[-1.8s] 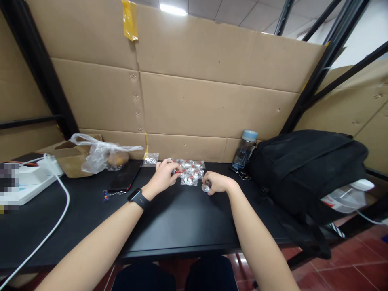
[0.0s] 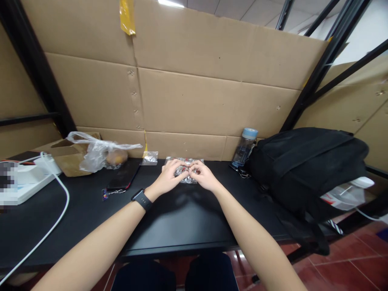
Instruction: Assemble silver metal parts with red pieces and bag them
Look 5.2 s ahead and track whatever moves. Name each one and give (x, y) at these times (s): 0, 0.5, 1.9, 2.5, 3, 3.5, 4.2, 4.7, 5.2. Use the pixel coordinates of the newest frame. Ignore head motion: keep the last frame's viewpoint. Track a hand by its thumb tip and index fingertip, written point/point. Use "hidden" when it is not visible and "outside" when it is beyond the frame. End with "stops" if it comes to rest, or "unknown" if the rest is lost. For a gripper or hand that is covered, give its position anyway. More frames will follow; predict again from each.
silver disc with red center: (189, 171) (187, 181) (194, 159) (186, 171) (187, 181) (187, 185) (187, 172) (187, 177) (187, 176)
silver disc with red center: (180, 171) (181, 171) (178, 162) (177, 169) (178, 172) (172, 167) (179, 172) (180, 176) hidden
left hand: (187, 171)/(188, 167) (179, 172)/(183, 171) (178, 160)/(177, 161) (185, 168)/(184, 169) (184, 172)/(185, 172) (177, 167)/(177, 169) (184, 172)/(184, 173) (181, 179)/(180, 178) (160, 167)/(162, 164)
right hand: (188, 174)/(189, 176) (190, 177)/(191, 179) (198, 160)/(198, 161) (186, 168)/(188, 169) (187, 170)/(184, 167) (190, 191)/(186, 187) (185, 175)/(184, 169) (182, 183)/(181, 174) (181, 184)/(180, 172)

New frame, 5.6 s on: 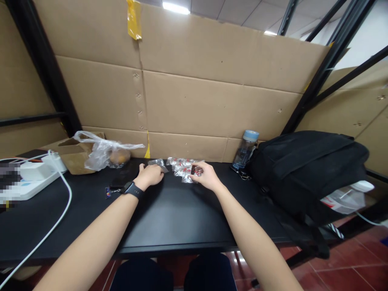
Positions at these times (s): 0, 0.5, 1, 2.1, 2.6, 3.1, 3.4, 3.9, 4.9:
silver disc with red center: (197, 171) (203, 182) (208, 187) (194, 183) (188, 185) (186, 184) (186, 184) (184, 183) (187, 181)
small clear plastic bag: (158, 165) (191, 187) (196, 188) (188, 189) (186, 192) (189, 190) (188, 188) (184, 184) (186, 182)
left hand: (162, 174)/(163, 176) (192, 207)/(199, 201) (196, 206)/(203, 198) (192, 209)/(201, 200) (181, 210)/(189, 210) (178, 198)/(182, 190) (182, 192)/(183, 190) (179, 184)/(176, 190) (179, 181)/(182, 179)
right hand: (190, 177)/(190, 166) (201, 192)/(199, 183) (209, 198)/(206, 190) (192, 193)/(194, 183) (186, 188)/(186, 177) (196, 190)/(190, 183) (192, 189)/(190, 187) (192, 180)/(195, 185) (190, 181)/(190, 181)

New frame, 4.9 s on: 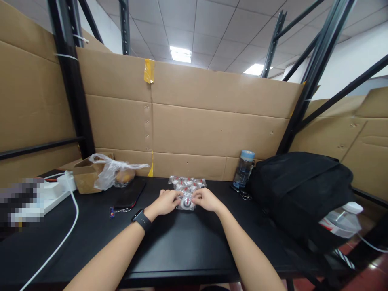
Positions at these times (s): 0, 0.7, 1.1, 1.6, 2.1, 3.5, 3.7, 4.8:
left hand: (180, 201)/(183, 199) (170, 195)/(169, 189) (168, 205)/(166, 197) (161, 225)/(159, 211) (154, 237)/(155, 220) (155, 237)/(155, 219) (155, 236)/(155, 218) (169, 208)/(168, 197)
right hand: (191, 201)/(191, 201) (210, 196)/(212, 190) (219, 210)/(219, 203) (217, 229)/(218, 217) (216, 242)/(218, 225) (214, 237)/(218, 220) unknown

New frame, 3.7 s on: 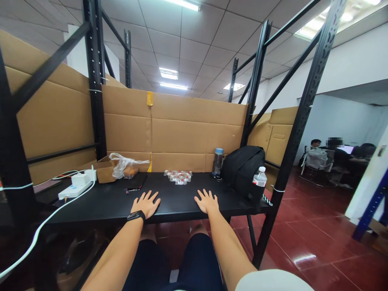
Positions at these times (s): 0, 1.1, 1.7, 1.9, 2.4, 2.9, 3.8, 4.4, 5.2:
silver disc with red center: (182, 182) (182, 182) (180, 175) (181, 174) (181, 171) (180, 175) (177, 182) (182, 182) (184, 185)
small clear plastic bag: (181, 182) (181, 182) (178, 176) (180, 174) (180, 173) (181, 170) (157, 169) stops
left hand: (159, 200)/(157, 192) (166, 187)/(165, 181) (173, 176)/(174, 175) (176, 176)/(176, 176) (178, 178)/(179, 175) (178, 179)/(179, 169) (159, 177)/(162, 175) (175, 180)/(176, 178) (178, 179)/(179, 182)

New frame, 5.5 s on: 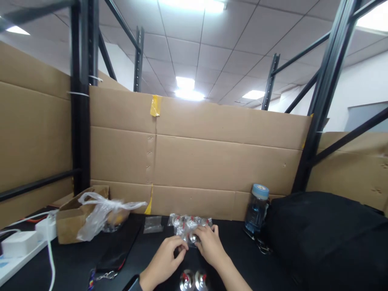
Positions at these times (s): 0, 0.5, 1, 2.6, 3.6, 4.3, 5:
small clear plastic bag: (189, 238) (190, 244) (190, 231) (158, 222) stops
small clear plastic bag: hidden hidden hidden (195, 250) (196, 245) (197, 241) (194, 234)
left hand: (184, 250)/(188, 253) (186, 247)/(185, 227) (181, 234)/(178, 230) unknown
right hand: (199, 241)/(192, 236) (193, 240)/(188, 243) (203, 232)/(199, 227) (199, 248)/(196, 250) (198, 238)/(197, 238) (200, 232)/(201, 231) (198, 231)/(200, 231)

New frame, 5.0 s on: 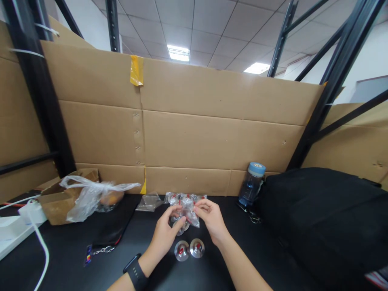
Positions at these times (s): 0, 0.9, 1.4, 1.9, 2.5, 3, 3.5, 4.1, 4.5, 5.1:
small clear plastic bag: (188, 213) (191, 219) (154, 199) (152, 199) (152, 199) (152, 199) (152, 199) hidden hidden hidden
small clear plastic bag: hidden hidden (198, 203) (198, 202) (188, 228) (191, 227) (193, 220) (155, 199) stops
small clear plastic bag: hidden hidden hidden hidden hidden hidden hidden (188, 210) (197, 211) (189, 224)
silver disc with red center: hidden hidden hidden hidden (189, 235) (189, 256) (187, 246) stops
left hand: (185, 217)/(182, 209) (183, 218)/(180, 217) (149, 200)/(150, 201) (167, 208)/(169, 205) (182, 239)/(187, 218) (185, 221)/(190, 222) (181, 215)/(184, 214) (155, 203)/(155, 198) (186, 233)/(192, 226) (183, 222)/(185, 214)
right hand: (193, 209)/(195, 208) (197, 205)/(197, 203) (199, 214)/(193, 205) (201, 209)/(198, 208) (194, 216)/(189, 212) (195, 211)/(192, 212) (201, 202)/(199, 199) (192, 214)/(185, 208) (200, 216)/(197, 211) (196, 216)/(195, 220)

